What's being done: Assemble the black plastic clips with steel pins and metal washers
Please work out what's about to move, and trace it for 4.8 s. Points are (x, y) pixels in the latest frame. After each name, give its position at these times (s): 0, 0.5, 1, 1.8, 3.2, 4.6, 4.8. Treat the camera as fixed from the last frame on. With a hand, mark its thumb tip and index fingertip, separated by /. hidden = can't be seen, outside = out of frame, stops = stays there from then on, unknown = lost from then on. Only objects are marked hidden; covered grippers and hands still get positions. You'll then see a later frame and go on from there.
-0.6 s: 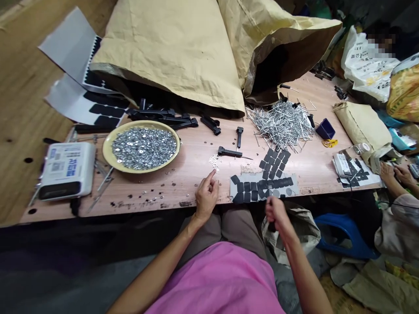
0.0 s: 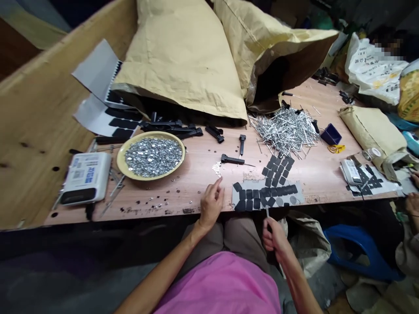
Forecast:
black plastic clip with steel pin: (269, 228) (282, 236) stops
black plastic clip with steel pin: (234, 160) (231, 159) (200, 166) (219, 181) (231, 185) (248, 215) (262, 216)
left hand: (222, 187)/(224, 176) (251, 158)/(253, 162) (208, 157)/(208, 162) (223, 175)/(227, 172) (235, 182)/(239, 187) (251, 187)/(252, 191) (250, 199)/(253, 202)
right hand: (266, 218)/(266, 226) (303, 222)/(302, 222) (232, 166)/(228, 166) (226, 169)/(234, 166) (237, 181)/(234, 183) (247, 199)/(240, 201) (261, 209)/(256, 217)

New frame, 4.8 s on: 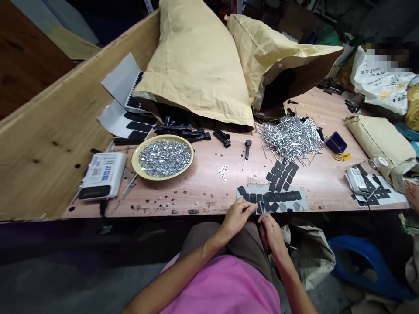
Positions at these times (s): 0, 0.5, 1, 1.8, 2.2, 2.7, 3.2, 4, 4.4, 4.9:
black plastic clip with steel pin: (264, 222) (287, 226) (275, 224) (264, 221) (255, 218) (252, 216) (253, 215) (249, 208) (241, 199) (242, 201)
left hand: (254, 204)/(256, 207) (224, 186)/(228, 183) (233, 186)/(237, 184) (241, 202)/(241, 203) (247, 195)/(245, 199) (250, 197)/(248, 200) (255, 198)/(249, 201) (256, 196)/(253, 189) (252, 183)/(251, 176) (258, 188)/(254, 192)
right hand: (264, 215)/(259, 223) (277, 222)/(273, 227) (277, 217)/(272, 225) (263, 219)/(260, 228) (253, 216)/(251, 226) (251, 214)/(248, 224) (252, 214)/(251, 224) (250, 201)/(242, 208) (260, 181)/(256, 174) (256, 186)/(253, 186)

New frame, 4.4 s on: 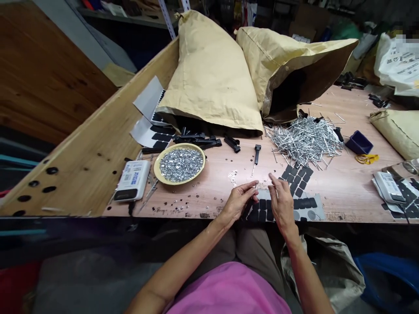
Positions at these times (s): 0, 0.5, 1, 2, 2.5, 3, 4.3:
black plastic clip with steel pin: (247, 205) (248, 208) (255, 202) (261, 212) (272, 240) (269, 244) (266, 253)
left hand: (259, 189)/(258, 182) (265, 194)/(261, 198) (264, 198)/(267, 201) (268, 198)/(268, 198) (249, 205)/(253, 202) (229, 195)/(233, 191) (227, 195)/(231, 191)
right hand: (267, 186)/(263, 179) (263, 191)/(261, 192) (269, 196)/(267, 199) (267, 208)/(263, 208) (270, 226)/(264, 231) (266, 229)/(262, 238) (262, 229)/(263, 237)

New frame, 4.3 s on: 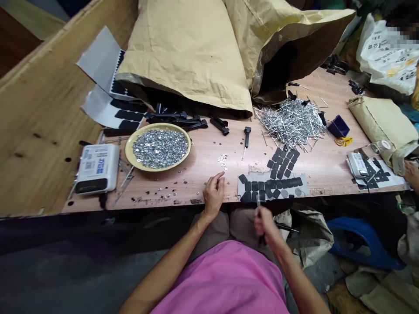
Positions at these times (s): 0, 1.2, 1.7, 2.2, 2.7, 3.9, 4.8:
black plastic clip with steel pin: (261, 227) hidden (297, 239) hidden hidden hidden hidden
black plastic clip with steel pin: (247, 138) (247, 138) (247, 138) (247, 138) (248, 137) (227, 192) (240, 179)
left hand: (220, 179)/(224, 174) (220, 183)/(223, 177) (223, 185)/(227, 180) (225, 180)/(228, 175) (236, 170)/(238, 167) (238, 164)/(236, 169) (248, 169)/(250, 169)

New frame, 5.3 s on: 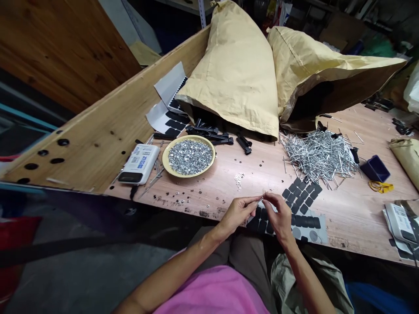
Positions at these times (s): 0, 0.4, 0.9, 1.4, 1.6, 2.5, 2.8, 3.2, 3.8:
black plastic clip with steel pin: (250, 208) (257, 213) (272, 229) (265, 232) (269, 226) (270, 216) (269, 224) stops
left hand: (260, 202)/(262, 196) (268, 212)/(267, 208) (281, 230)/(275, 230) unknown
right hand: (264, 201)/(261, 197) (268, 206)/(265, 206) (277, 222)/(272, 219) (276, 227)/(272, 222) (281, 222)/(272, 221) (284, 210)/(277, 206) (283, 224)/(278, 222) (283, 230)/(275, 226) (281, 227)/(277, 225)

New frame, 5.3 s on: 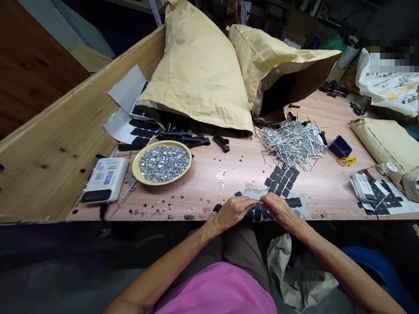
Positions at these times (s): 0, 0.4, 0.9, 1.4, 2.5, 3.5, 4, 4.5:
black plastic clip with steel pin: (247, 207) (249, 202) (237, 192) (208, 195) (226, 188) (235, 196) stops
left hand: (255, 205)/(260, 205) (255, 199)/(259, 199) (249, 184)/(251, 185) (219, 175)/(222, 177) (234, 181)/(240, 180) (244, 192)/(247, 194) (241, 193)/(247, 193) (240, 192)/(245, 194)
right hand: (261, 204)/(259, 207) (260, 198)/(261, 205) (261, 178)/(258, 189) (242, 185)/(238, 180) (237, 176)/(244, 174) (247, 189)/(244, 192) stops

